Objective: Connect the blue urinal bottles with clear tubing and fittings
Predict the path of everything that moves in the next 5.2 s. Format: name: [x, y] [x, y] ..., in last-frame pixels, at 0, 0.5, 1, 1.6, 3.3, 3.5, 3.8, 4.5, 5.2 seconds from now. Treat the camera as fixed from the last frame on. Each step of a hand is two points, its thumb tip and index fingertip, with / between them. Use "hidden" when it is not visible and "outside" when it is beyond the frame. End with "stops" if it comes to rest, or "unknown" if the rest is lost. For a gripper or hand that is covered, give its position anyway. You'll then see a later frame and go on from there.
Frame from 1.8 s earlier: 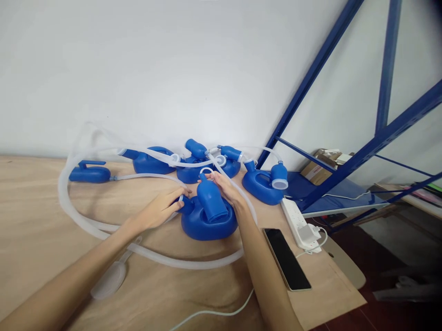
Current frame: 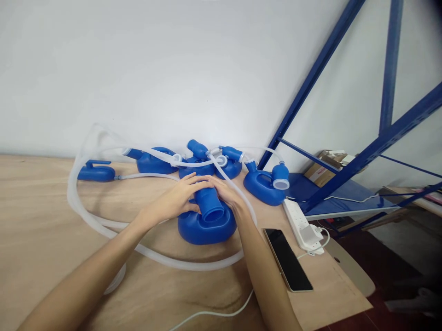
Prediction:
blue funnel cup with hook handle: [209, 202] [208, 202] [189, 172] [169, 174] [215, 192] hidden [185, 205] [148, 186] hidden
white rim ring: hidden hidden hidden [205, 171] [211, 180] [198, 189] [189, 194] hidden hidden
translucent lid with strap: [116, 279] [116, 279] [116, 279] [116, 279] hidden [169, 203] [180, 196] [145, 179] [164, 201]
left hand: [202, 208]/[216, 187] [200, 208]/[217, 193] [199, 184]/[192, 161] [188, 189]/[181, 160] unknown
right hand: [205, 178]/[200, 178] [204, 178]/[198, 181] [210, 171]/[205, 166] [202, 181]/[199, 159] [202, 200]/[208, 154] [191, 213]/[197, 155] [180, 213]/[191, 156] [194, 185]/[198, 158] [198, 181]/[192, 196]

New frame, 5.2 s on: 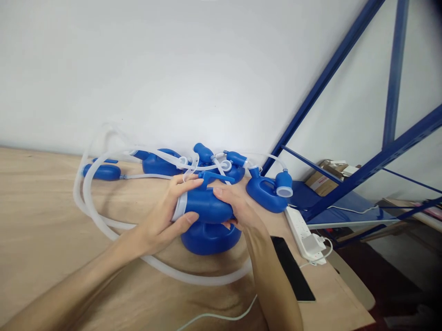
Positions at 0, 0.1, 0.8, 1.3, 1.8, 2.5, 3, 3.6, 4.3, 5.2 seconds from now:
blue funnel cup with hook handle: [207, 204] [206, 201] [182, 224] [182, 212] [192, 203] [192, 212] [193, 220] [191, 223] [190, 228] [192, 228]
translucent lid with strap: [180, 204] [179, 199] [144, 231] [147, 214] [157, 197] [166, 209] [171, 229] [167, 224] [169, 216] [171, 214]
left hand: [191, 209]/[200, 177] [188, 207]/[192, 166] [158, 186]/[175, 147] [172, 165]/[181, 164] [182, 184]/[189, 174] [188, 198]/[197, 195] [188, 213]/[203, 209] [185, 208]/[195, 209] [190, 204]/[187, 216] [192, 204]/[194, 210]
right hand: [210, 186]/[202, 200] [210, 184]/[201, 197] [180, 207]/[180, 206] [178, 214]/[176, 197] [191, 193]/[187, 189] [200, 191]/[191, 185] [199, 202]/[195, 192] [195, 203]/[199, 202] [194, 206]/[199, 203] [197, 205]/[203, 204]

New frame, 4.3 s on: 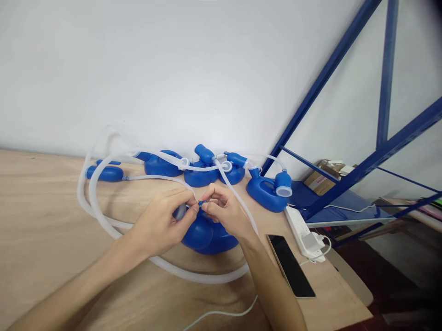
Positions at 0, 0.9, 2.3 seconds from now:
blue funnel cup with hook handle: [195, 225] [198, 225] [146, 184]
translucent lid with strap: [180, 212] [179, 211] [131, 169]
left hand: [195, 203]/[193, 215] [197, 203]/[199, 208] [140, 180]/[134, 175]
right hand: [199, 205]/[203, 202] [202, 204]/[207, 203] [206, 206]/[202, 192]

